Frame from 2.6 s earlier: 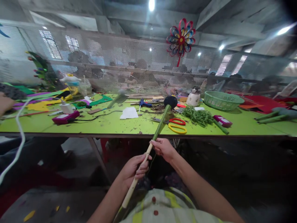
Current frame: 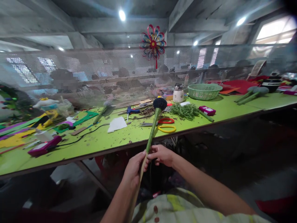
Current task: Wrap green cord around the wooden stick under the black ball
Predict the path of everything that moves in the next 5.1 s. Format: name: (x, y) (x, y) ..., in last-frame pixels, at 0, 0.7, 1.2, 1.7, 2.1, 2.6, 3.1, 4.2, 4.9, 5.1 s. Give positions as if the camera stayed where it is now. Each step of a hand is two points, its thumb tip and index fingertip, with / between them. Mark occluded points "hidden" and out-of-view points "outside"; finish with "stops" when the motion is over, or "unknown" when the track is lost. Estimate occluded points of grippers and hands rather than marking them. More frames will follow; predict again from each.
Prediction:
green cord: (151, 168) (158, 168) (156, 169) (155, 169) (154, 167) (153, 164) (150, 165) (151, 167) stops
left hand: (147, 151)/(149, 155) (150, 157)/(148, 157) (149, 156)/(148, 156) (146, 154)/(148, 156) (146, 153)/(148, 155) (146, 151)/(147, 157) (146, 161)/(145, 160) (143, 155)/(148, 162) (145, 162)/(147, 168) (143, 161)/(148, 168)
right hand: (147, 158)/(145, 155) (148, 153)/(149, 153) (148, 152)/(149, 151) (146, 151)/(148, 155) (147, 152)/(146, 151) (146, 151)/(147, 154) (143, 152)/(145, 154) (146, 150)/(146, 152) stops

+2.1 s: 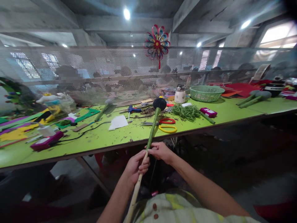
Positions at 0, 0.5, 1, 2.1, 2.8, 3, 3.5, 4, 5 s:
left hand: (147, 152)/(149, 154) (146, 150)/(148, 156) (147, 160)/(145, 159) (144, 154)/(149, 161) (146, 161)/(147, 167) (144, 160)/(148, 167) (144, 162)/(147, 167) (145, 163)/(145, 165) (141, 163)/(143, 167)

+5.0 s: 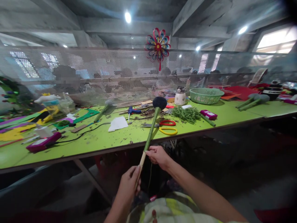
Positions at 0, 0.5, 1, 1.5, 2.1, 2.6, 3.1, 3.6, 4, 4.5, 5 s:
green cord: (151, 170) (154, 173) (153, 173) (153, 172) (154, 171) (154, 172) (152, 172) (153, 174) (153, 175) stops
left hand: (142, 166)/(143, 170) (144, 167)/(150, 174) (145, 177)/(151, 179) (143, 175)/(144, 187) (139, 172)/(145, 183) (142, 179)/(142, 179) (143, 178)/(142, 181) (143, 176)/(144, 180) (142, 176)/(147, 182) (143, 175)/(146, 179) (142, 174)/(146, 180)

